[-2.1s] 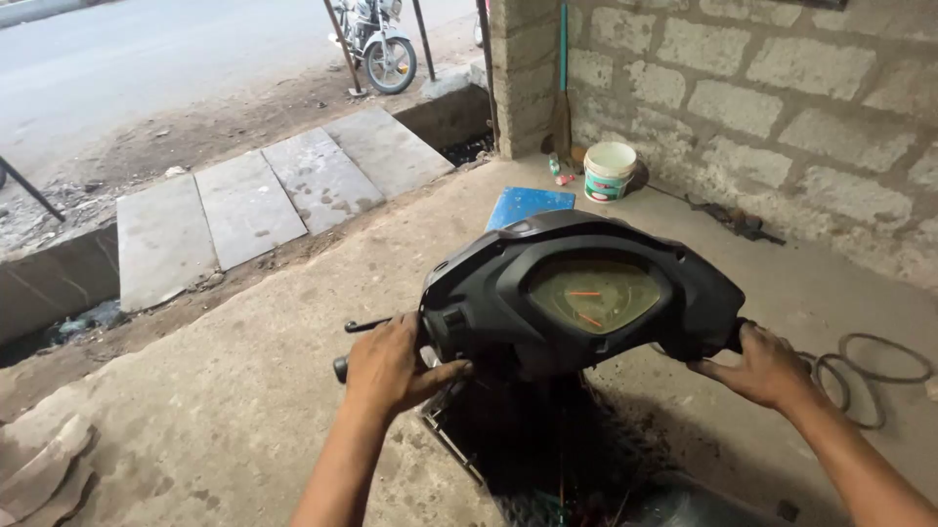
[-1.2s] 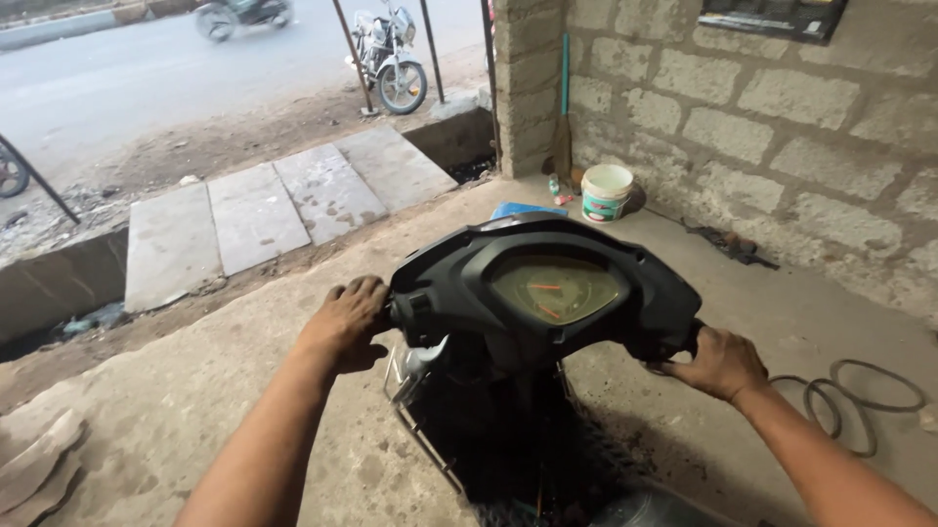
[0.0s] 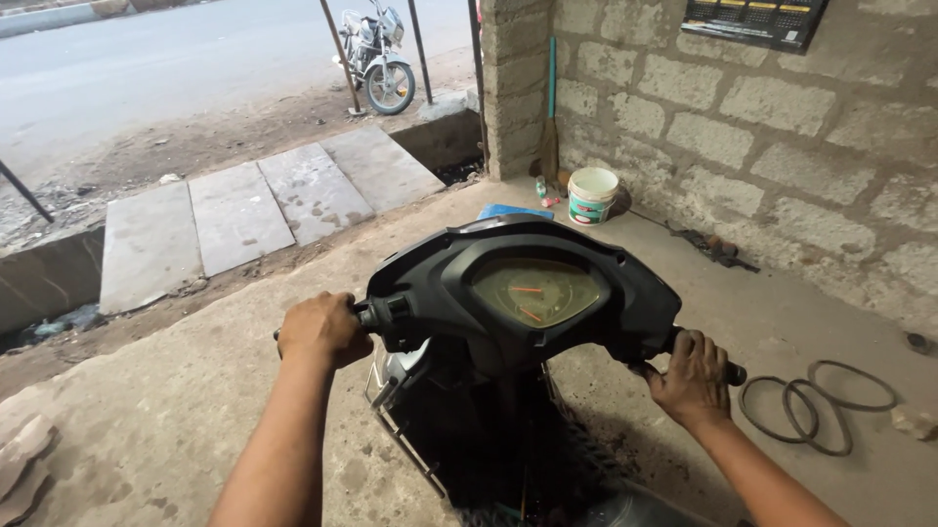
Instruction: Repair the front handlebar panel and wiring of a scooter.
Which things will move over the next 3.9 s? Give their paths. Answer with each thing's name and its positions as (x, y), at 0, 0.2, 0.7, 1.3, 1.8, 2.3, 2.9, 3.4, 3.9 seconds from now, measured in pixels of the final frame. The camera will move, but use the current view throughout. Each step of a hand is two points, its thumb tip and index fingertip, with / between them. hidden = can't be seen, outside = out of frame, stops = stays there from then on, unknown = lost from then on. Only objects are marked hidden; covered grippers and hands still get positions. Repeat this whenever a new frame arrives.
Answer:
left hand: (353, 327)/(350, 316) (351, 318)/(347, 312) (362, 330)/(356, 299) (356, 344)/(352, 339) stops
right hand: (649, 371)/(680, 339) (652, 374)/(680, 340) (658, 356)/(685, 369) (669, 365)/(681, 365) (665, 361)/(674, 358) (671, 367)/(682, 362) (662, 368)/(677, 361) (668, 364)/(676, 356) (673, 370)/(677, 362)

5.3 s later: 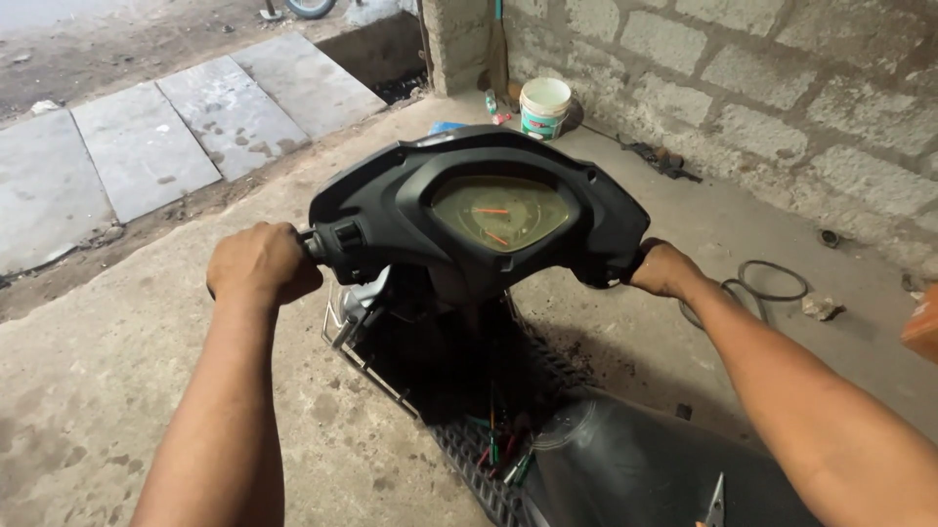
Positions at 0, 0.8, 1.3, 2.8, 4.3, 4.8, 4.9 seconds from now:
black scooter handlebar with speedometer panel: (492, 221) (496, 212) (494, 223) (488, 231) (477, 225) stops
left hand: (291, 273)/(285, 271) (290, 264)/(286, 261) (283, 274)/(284, 271) (279, 273)/(280, 276) (358, 284)/(313, 275) (354, 283)/(303, 266) (353, 278)/(299, 281)

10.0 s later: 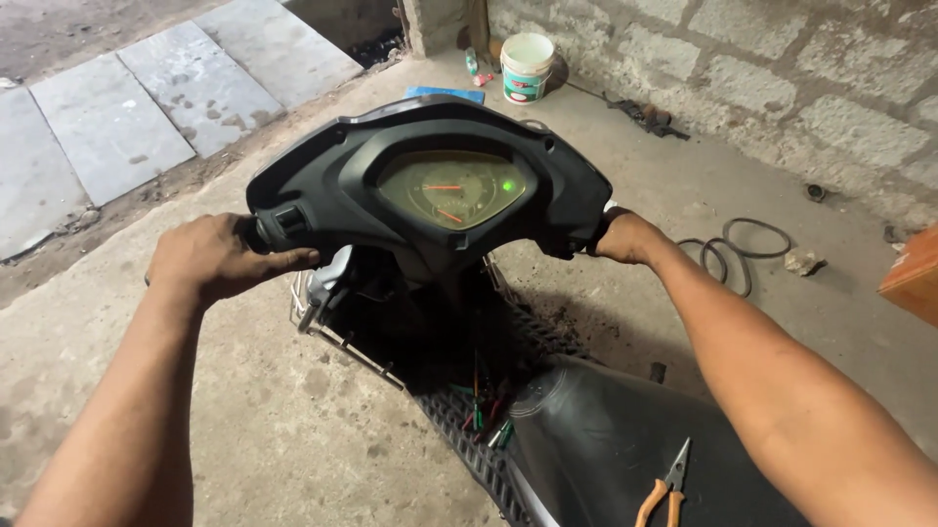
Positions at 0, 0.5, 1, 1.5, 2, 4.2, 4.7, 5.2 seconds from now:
black scooter handlebar with speedometer panel: (443, 196) (443, 194) (440, 192) (440, 194) (437, 193) (435, 225) stops
left hand: (316, 271)/(255, 262) (314, 270)/(259, 261) (319, 275)/(261, 259) (314, 270)/(257, 255) (317, 271)/(261, 254) (213, 168)/(186, 151) (50, 114)/(2, 75) (107, 163)/(54, 109)
right hand: (589, 251)/(595, 241) (587, 249)/(595, 242) (587, 248)/(593, 238) (586, 248)/(599, 243) (587, 247)/(602, 245) (768, 302)/(783, 240) (751, 239)/(772, 167) (719, 258)/(738, 180)

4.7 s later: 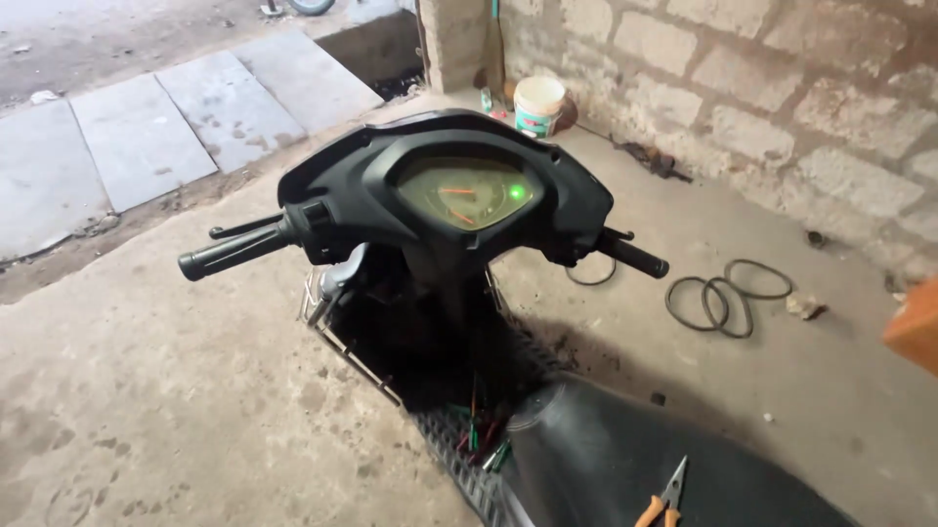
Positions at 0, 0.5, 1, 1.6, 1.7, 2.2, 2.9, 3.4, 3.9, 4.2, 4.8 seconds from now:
black scooter handlebar with speedometer panel: (457, 199) (457, 199) (457, 199) (455, 210) (456, 218) stops
left hand: (127, 108)/(90, 74) (170, 152)/(130, 104) unknown
right hand: (749, 261)/(768, 195) (718, 275)/(737, 204) (758, 357)/(784, 219) (598, 284)/(619, 230) (595, 279)/(616, 255) (590, 268)/(615, 240) (595, 278)/(608, 276) stops

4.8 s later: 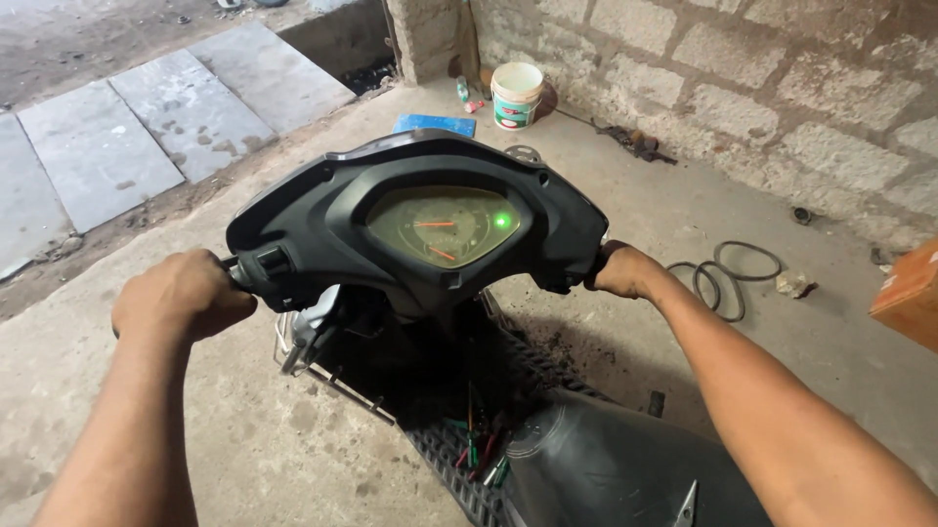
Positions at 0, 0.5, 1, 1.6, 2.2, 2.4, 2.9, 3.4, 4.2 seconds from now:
left hand: (233, 309)/(213, 305) (233, 306)/(217, 301) (232, 308)/(214, 308) (234, 308)/(217, 306) (236, 306)/(220, 304) (238, 306)/(221, 304) (237, 307)/(222, 307) (236, 308)/(221, 310) (246, 291)/(218, 243)

